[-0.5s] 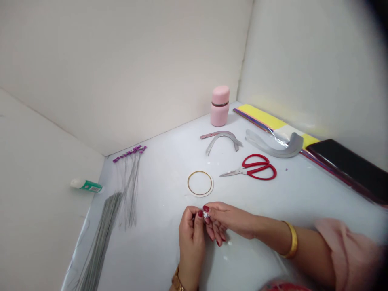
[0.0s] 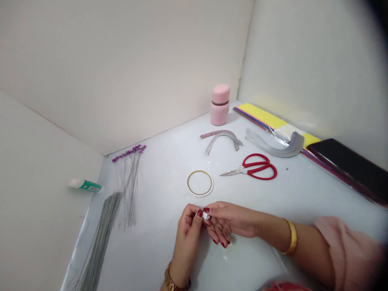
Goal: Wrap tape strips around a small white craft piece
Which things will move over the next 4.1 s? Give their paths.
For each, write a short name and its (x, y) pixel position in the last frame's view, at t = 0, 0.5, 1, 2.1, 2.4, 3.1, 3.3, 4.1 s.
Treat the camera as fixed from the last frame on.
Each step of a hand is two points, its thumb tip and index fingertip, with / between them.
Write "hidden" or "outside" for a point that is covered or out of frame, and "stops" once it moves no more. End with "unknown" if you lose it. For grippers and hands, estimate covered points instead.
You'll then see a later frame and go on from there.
left hand: (200, 209)/(206, 218) (199, 208)/(206, 219) (197, 212)/(202, 217) (203, 212)/(205, 208) (205, 214)/(206, 213) (208, 215)/(209, 216) (208, 215)/(207, 208) (206, 215)/(206, 206)
right hand: (202, 207)/(209, 225) (201, 208)/(206, 225) (202, 210)/(203, 224) (206, 207)/(208, 209) (207, 212)/(210, 211) (206, 208)/(208, 210) (206, 207)/(208, 208) (205, 201)/(208, 206)

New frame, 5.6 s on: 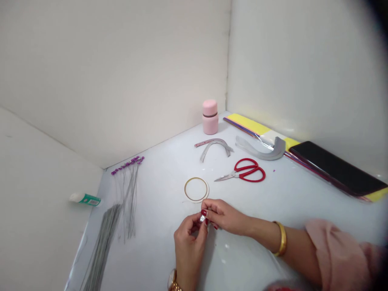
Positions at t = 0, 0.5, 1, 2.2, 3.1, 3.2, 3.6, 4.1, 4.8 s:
left hand: (206, 222)/(206, 216) (203, 221)/(203, 211) (204, 222)/(204, 215) (201, 217)/(201, 215) (203, 218)/(202, 215) (203, 217)/(203, 218) (198, 214)/(199, 212) (202, 213)/(204, 214) (203, 220)/(202, 212)

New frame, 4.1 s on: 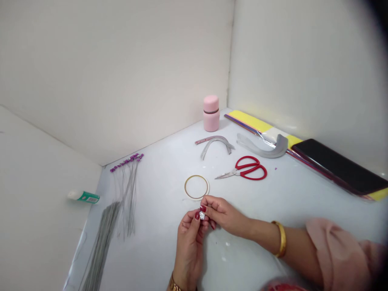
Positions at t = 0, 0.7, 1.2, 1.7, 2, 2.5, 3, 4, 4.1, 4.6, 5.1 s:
left hand: (201, 212)/(204, 213) (203, 218)/(201, 211) (203, 218)/(202, 214) (200, 214)/(200, 212) (202, 215)/(201, 213) (198, 214)/(201, 216) (197, 221)/(202, 219) (201, 218)/(202, 210) (201, 219)/(202, 210) (208, 222)/(211, 215) (208, 220)/(208, 215)
right hand: (200, 206)/(204, 213) (201, 208)/(205, 215) (201, 211)/(207, 217) (201, 210)/(199, 213) (205, 213)/(203, 219) (201, 212)/(201, 216) (201, 210)/(205, 215) (204, 211)/(206, 219) (205, 213)/(207, 220) (210, 216)/(217, 223) (208, 216)/(213, 223)

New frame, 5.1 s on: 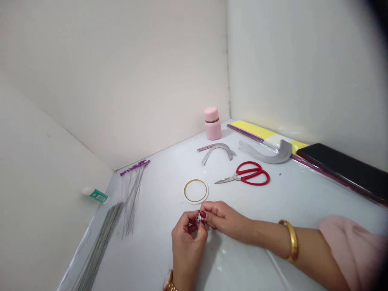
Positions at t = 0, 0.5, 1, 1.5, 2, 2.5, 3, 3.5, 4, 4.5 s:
small white craft piece: (199, 217) (202, 217) (202, 216) (201, 214) (202, 214) (201, 218) (202, 215) (202, 217) (201, 214) (195, 211)
left hand: (203, 220)/(203, 216) (204, 220)/(203, 219) (200, 221)/(206, 218) (200, 221)/(204, 217) (196, 215)/(201, 215) (205, 220)/(205, 216) (200, 222)/(203, 213) (204, 219)/(206, 214) (203, 216)/(203, 214) (193, 213)/(193, 211)
right hand: (201, 213)/(207, 223) (201, 211)/(210, 222) (202, 211)/(208, 221) (202, 210)/(207, 221) (205, 204)/(207, 213) (202, 211)/(206, 217) (202, 210)/(206, 217) (202, 213)/(207, 218) (202, 214)/(206, 221) (227, 176)/(221, 172)

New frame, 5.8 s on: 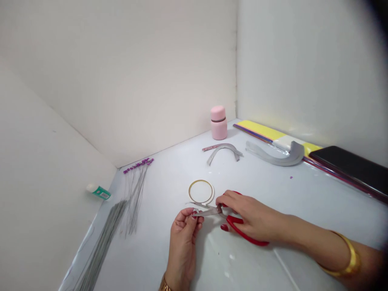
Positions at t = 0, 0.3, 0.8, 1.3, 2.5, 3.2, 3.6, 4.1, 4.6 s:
small white craft piece: (196, 212) (201, 212) (201, 212) (202, 211) (203, 212) (204, 215) (204, 215) (208, 220) (213, 225)
red-handled scissors: (229, 217) (228, 218) (227, 219) (226, 217) (225, 216) (226, 210) (244, 183) (247, 181) (247, 181)
left hand: (197, 213)/(194, 212) (201, 214)/(198, 214) (201, 215)/(199, 213) (202, 215)/(199, 213) (202, 214)/(199, 213) (202, 214)/(200, 213) (202, 215)/(202, 215) (207, 220)/(208, 218) (214, 231)/(217, 222)
right hand: (226, 224)/(221, 214) (225, 226)/(220, 216) (226, 226)/(219, 217) (230, 224)/(217, 215) (230, 223)/(217, 212) (230, 212)/(220, 203) (244, 185)/(238, 174) (231, 190)/(229, 194) (214, 219)/(223, 232)

